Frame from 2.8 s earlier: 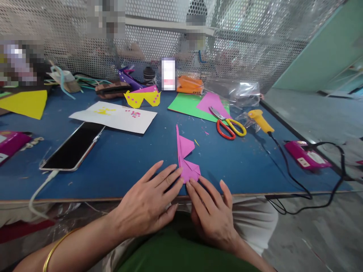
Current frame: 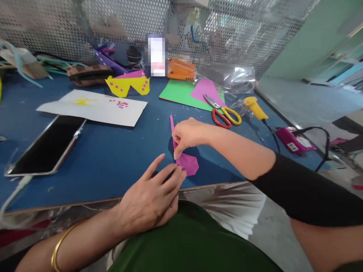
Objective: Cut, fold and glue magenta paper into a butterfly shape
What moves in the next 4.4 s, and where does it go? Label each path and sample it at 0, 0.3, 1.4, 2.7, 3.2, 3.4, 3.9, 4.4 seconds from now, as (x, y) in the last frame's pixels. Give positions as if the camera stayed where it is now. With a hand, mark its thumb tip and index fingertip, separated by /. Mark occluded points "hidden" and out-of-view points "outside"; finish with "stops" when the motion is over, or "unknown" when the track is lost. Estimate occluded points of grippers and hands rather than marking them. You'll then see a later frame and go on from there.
folded magenta paper: (181, 153) (181, 152) (181, 153) (181, 140) (186, 165) (183, 183) (190, 160) (184, 162)
left hand: (179, 195)/(186, 176) (178, 197)/(188, 176) (177, 195)/(185, 178) (180, 151)/(175, 156) (178, 165)/(171, 169) (177, 171)/(166, 170) (170, 172)/(177, 167) (179, 177)/(184, 178)
right hand: (174, 156)/(183, 146) (196, 168)/(189, 158) (195, 197)/(190, 178) (180, 174)/(174, 176) (231, 142)/(229, 127) (224, 167)/(219, 163) (210, 190)/(192, 184) (194, 182)/(188, 180)

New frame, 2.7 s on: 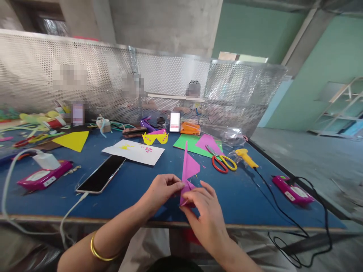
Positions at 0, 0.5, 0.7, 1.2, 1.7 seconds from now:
folded magenta paper: (188, 175) (190, 193) (187, 206) (193, 190) (190, 194)
left hand: (186, 182)/(183, 187) (185, 191)/(180, 195) (184, 195)/(176, 197) (179, 195)/(184, 193) (185, 206)/(189, 208)
right hand: (185, 202)/(182, 199) (220, 179)/(219, 169) (213, 194)/(212, 193) (207, 217)/(194, 210) (197, 214)/(191, 211)

